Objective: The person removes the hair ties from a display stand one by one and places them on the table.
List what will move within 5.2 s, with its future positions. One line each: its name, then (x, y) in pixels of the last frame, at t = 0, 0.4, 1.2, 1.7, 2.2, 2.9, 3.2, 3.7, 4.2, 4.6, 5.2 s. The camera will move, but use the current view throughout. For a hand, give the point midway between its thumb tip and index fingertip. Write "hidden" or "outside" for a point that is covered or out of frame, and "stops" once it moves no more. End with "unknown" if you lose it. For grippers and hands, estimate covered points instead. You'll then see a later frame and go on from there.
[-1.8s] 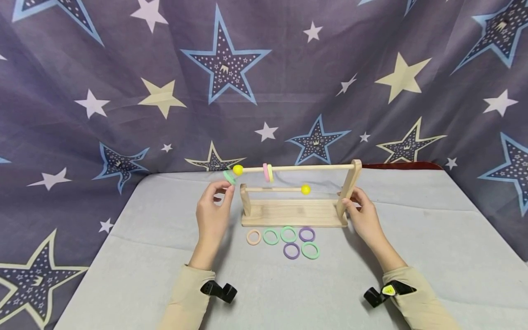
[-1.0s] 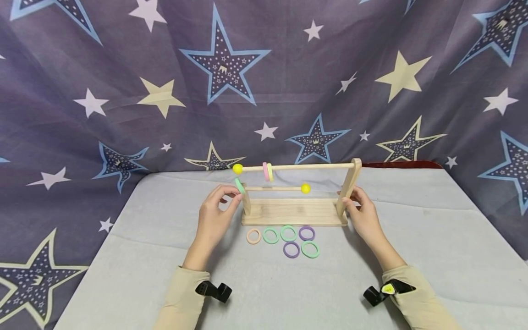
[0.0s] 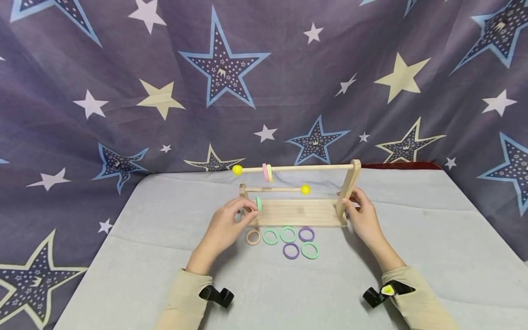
green hair tie: (259, 204) (271, 214) (276, 236) (273, 246) (272, 252) stops
left hand: (253, 211) (263, 222) (267, 241) (262, 251) (262, 257) (261, 253) (259, 246) (254, 224) (251, 207) (253, 193) (260, 180)

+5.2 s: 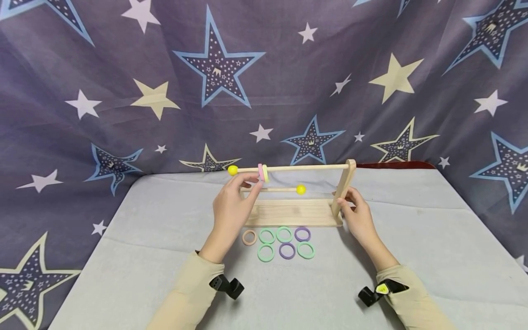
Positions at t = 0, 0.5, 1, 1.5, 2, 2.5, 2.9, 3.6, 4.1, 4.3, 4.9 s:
pink hair tie: (261, 172) (260, 172) (255, 170) (245, 172) (236, 173) (233, 168) (223, 171) (222, 188) (231, 204) (234, 212) (243, 232)
left hand: (255, 180) (258, 180) (251, 179) (242, 179) (231, 180) (226, 176) (222, 177) (221, 194) (227, 211) (230, 218) (237, 241)

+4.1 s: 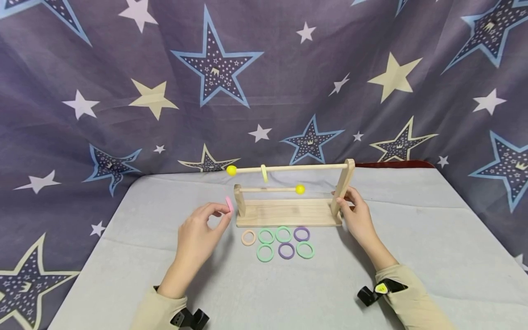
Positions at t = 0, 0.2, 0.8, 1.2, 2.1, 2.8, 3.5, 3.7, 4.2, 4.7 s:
pink hair tie: (229, 204) (233, 212) (241, 232) (245, 244) (248, 252) stops
left hand: (226, 211) (229, 219) (236, 241) (238, 250) (239, 258) (243, 241) (253, 212) (254, 203) (256, 187) (260, 183)

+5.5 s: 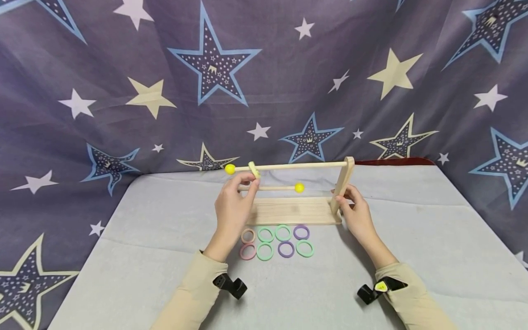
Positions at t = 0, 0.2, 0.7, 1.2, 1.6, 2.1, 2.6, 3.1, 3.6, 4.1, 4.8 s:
yellow hair tie: (254, 171) (248, 169) (239, 169) (233, 171) (226, 171) (221, 176) (222, 184) (218, 197) (226, 208) (232, 221) (233, 236)
left hand: (252, 179) (247, 178) (234, 177) (227, 177) (223, 178) (220, 183) (220, 192) (218, 204) (223, 215) (226, 229) (225, 242)

